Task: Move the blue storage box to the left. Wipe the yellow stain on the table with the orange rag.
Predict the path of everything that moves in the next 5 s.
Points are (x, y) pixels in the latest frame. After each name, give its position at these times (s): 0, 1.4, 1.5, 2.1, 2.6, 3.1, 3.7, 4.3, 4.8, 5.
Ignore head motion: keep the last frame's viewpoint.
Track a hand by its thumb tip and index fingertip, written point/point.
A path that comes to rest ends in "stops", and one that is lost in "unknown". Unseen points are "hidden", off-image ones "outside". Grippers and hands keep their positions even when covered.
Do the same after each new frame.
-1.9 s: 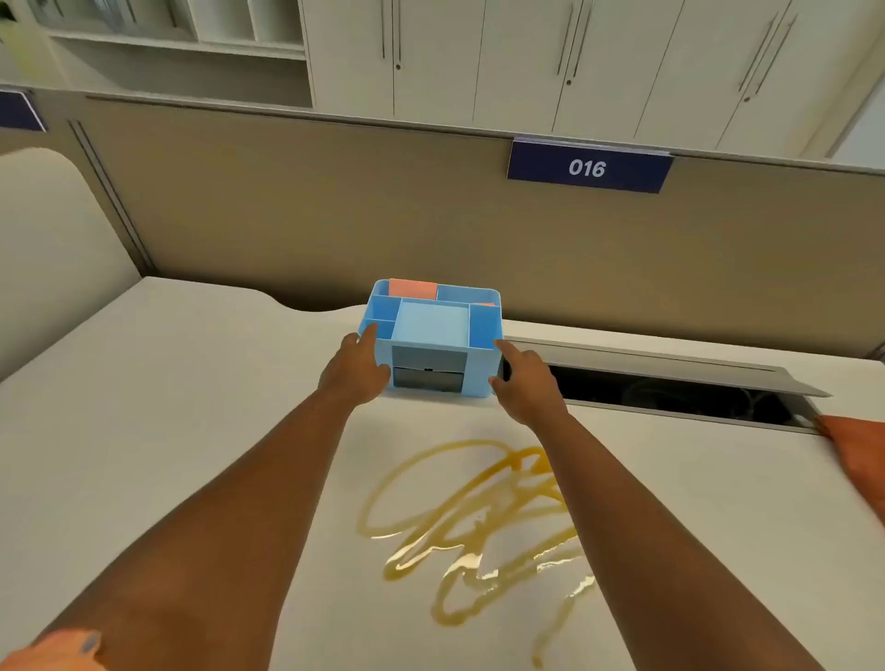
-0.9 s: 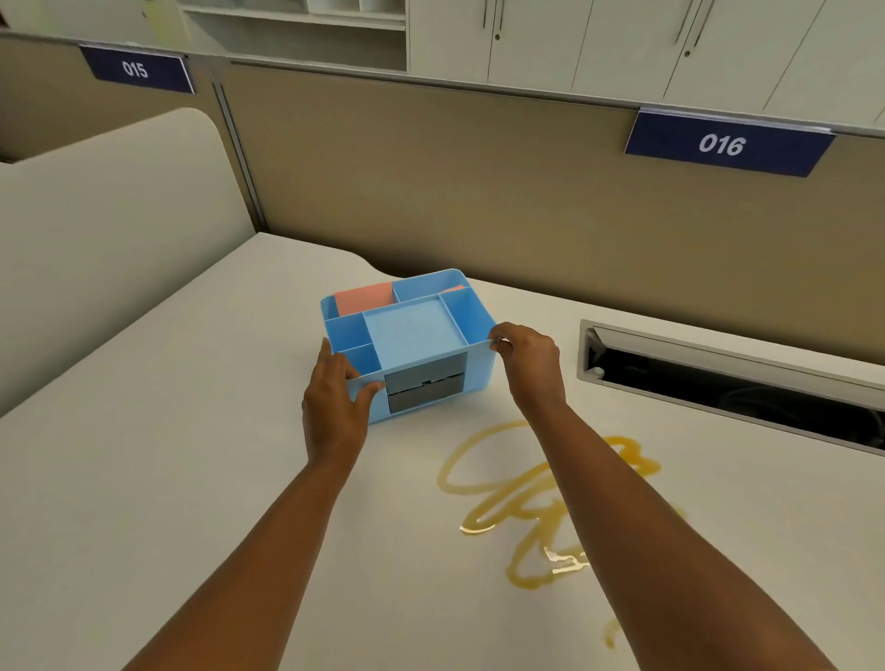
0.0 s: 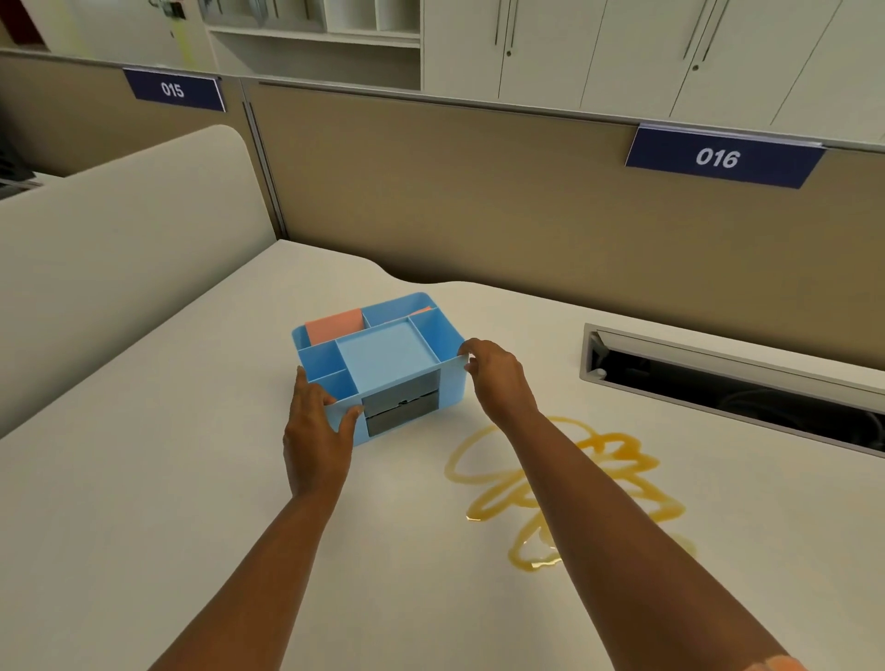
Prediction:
orange rag with black trim: outside outside outside outside outside outside outside outside (809, 586) (705, 513)
left hand: (358, 404)/(317, 375) (803, 548)/(802, 504) (805, 541)/(802, 499) (793, 532)/(798, 497) (783, 529)/(800, 492) (735, 536)/(764, 498) (500, 479)/(495, 434) (427, 479)/(415, 437) stops
right hand: (469, 363)/(459, 351) outside outside outside outside (872, 623)/outside outside (816, 576)/(848, 544) (688, 484)/(709, 462) (618, 446)/(634, 423)

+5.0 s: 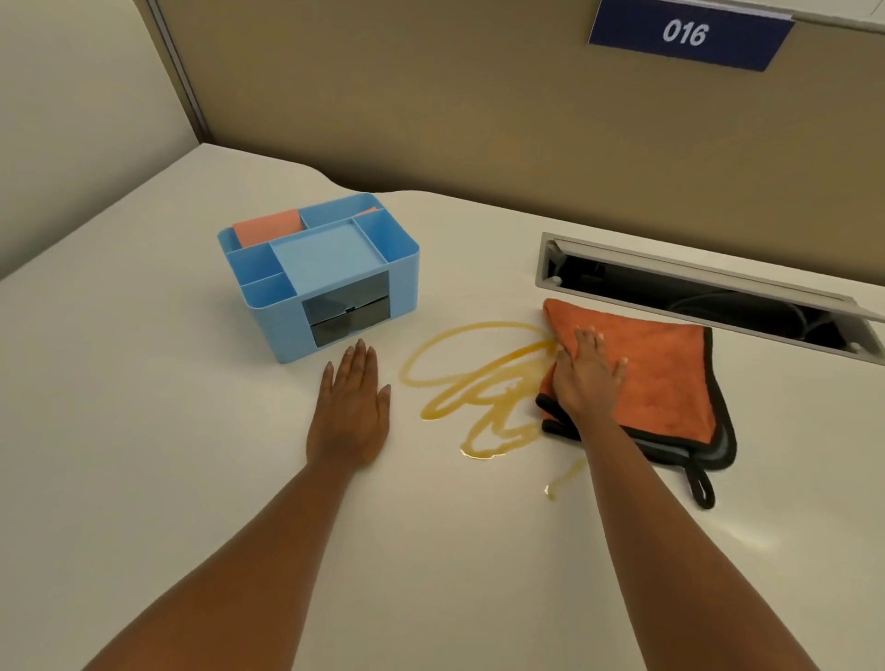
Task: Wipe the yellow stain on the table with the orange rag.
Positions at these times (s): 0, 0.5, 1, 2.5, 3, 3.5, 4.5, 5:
orange rag with black trim: (639, 383) (517, 351) (491, 356) (567, 441) (445, 369) (375, 427) (377, 451) (712, 458)
left hand: (381, 381)/(366, 340) (363, 312)/(351, 259) (346, 283)/(338, 256) (359, 286)/(341, 260) (361, 282)/(343, 254) (358, 292)/(347, 259) stops
right hand: (565, 344)/(581, 323) (450, 319)/(468, 301) (415, 351)/(418, 318) (487, 414)/(493, 374) (358, 365)/(358, 334) (319, 481)/(294, 442) (332, 504)/(299, 469) (631, 429)/(633, 392)

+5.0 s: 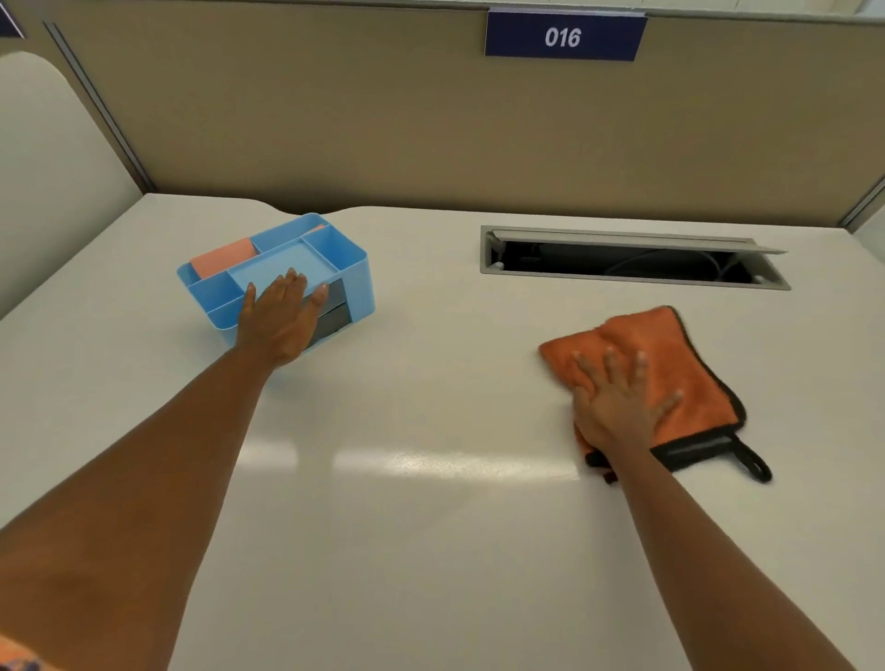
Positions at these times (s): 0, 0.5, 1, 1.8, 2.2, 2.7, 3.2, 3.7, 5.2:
orange rag with black trim: (647, 387) (485, 416) (398, 468) (729, 438) (542, 425) (604, 352) (589, 437) (548, 354) (441, 403)
right hand: (581, 380)/(579, 348) (409, 430)/(404, 388) (391, 534)/(349, 515) (660, 435)/(654, 391) (511, 444)/(500, 392) (643, 361)/(599, 361) (491, 434)/(547, 371) (487, 329)/(512, 299) (397, 433)/(370, 394)

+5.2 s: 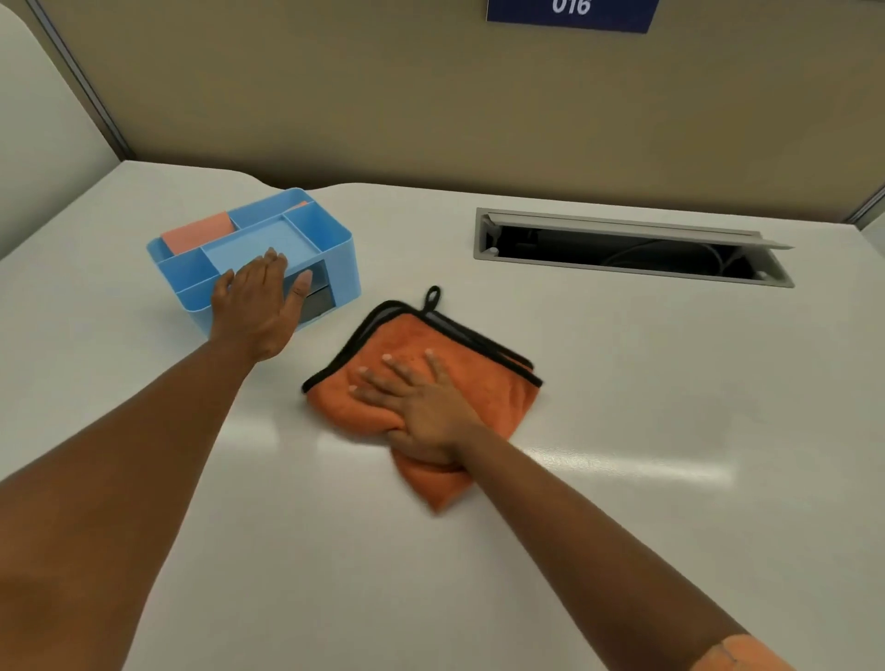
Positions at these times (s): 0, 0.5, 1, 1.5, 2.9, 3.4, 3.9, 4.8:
orange rag with black trim: (426, 394) (665, 405) (491, 444) (411, 484) (516, 321) (456, 336) (541, 309) (478, 406)
left hand: (301, 279)/(278, 258) (304, 280)/(278, 257) (307, 280)/(277, 259) (303, 288)/(282, 264) (318, 298)/(279, 262) (317, 293)/(278, 253) stops
right hand: (378, 424)/(351, 382) (605, 382)/(619, 344) (420, 438)/(440, 379) (382, 539)/(346, 487) (444, 301)/(443, 271) (470, 303)/(446, 311) (528, 272)/(504, 236) (445, 435)/(409, 405)

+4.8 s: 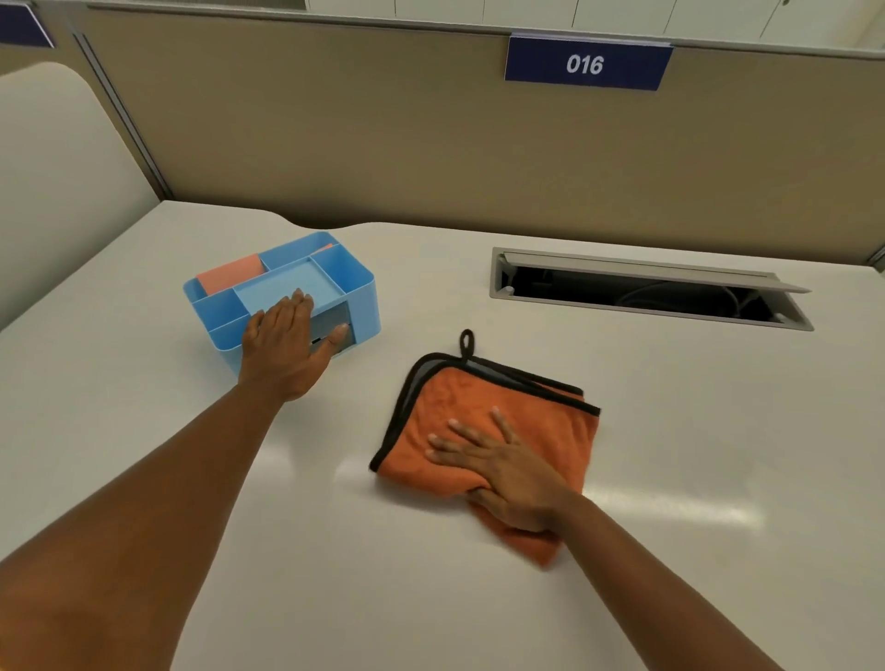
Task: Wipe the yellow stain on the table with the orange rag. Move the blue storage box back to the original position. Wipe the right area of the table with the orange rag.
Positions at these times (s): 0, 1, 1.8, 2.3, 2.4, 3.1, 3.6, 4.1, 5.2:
blue storage box: (285, 299) (285, 299) (290, 310) (369, 268) (392, 266) (435, 250) (435, 250) (422, 251) (422, 251)
orange rag with black trim: (492, 443) (512, 463) (500, 486) (500, 486) (500, 486) (500, 486) (500, 486) (500, 486) (611, 447)
left hand: (337, 330)/(305, 295) (333, 337)/(298, 283) (280, 340)/(234, 345) (338, 277)/(295, 258) (357, 270)/(319, 250) (403, 247)/(381, 227) (402, 247)/(377, 226) (407, 275)/(370, 224) (449, 347)/(425, 332)
right hand: (460, 477)/(425, 445) (415, 460)/(451, 403) (358, 305)/(356, 286) (423, 274)/(428, 270) (442, 271)/(447, 267) (484, 253)/(486, 245) (485, 249)/(488, 235) (515, 320)/(523, 297) (624, 432)/(612, 410)

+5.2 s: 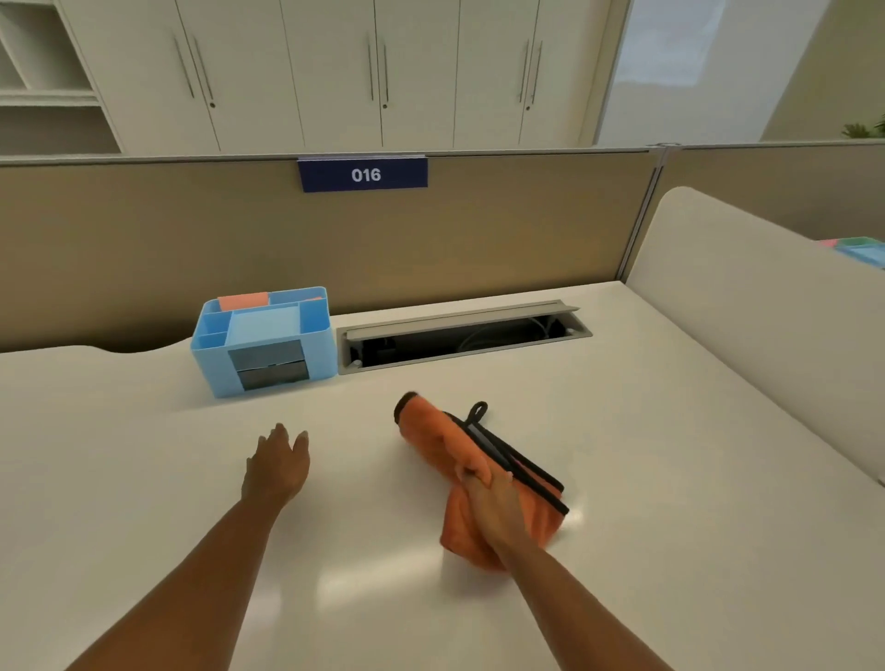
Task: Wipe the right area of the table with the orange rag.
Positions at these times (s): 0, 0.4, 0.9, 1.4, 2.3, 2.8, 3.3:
orange rag with black trim: (481, 479) (567, 409) (649, 367) (625, 371) (637, 398) (652, 396) (664, 373)
left hand: (301, 434)/(277, 426) (440, 424)/(414, 402) (502, 404)/(485, 373) (522, 393)/(505, 367) (609, 401)/(607, 391) (532, 377)/(516, 353) (534, 381)/(518, 356)
right hand: (463, 462)/(452, 446) (614, 370)/(601, 377) (690, 322)/(677, 323) (674, 354)/(642, 346) (742, 384)/(744, 382) (595, 380)/(624, 358) (605, 361)/(631, 341)

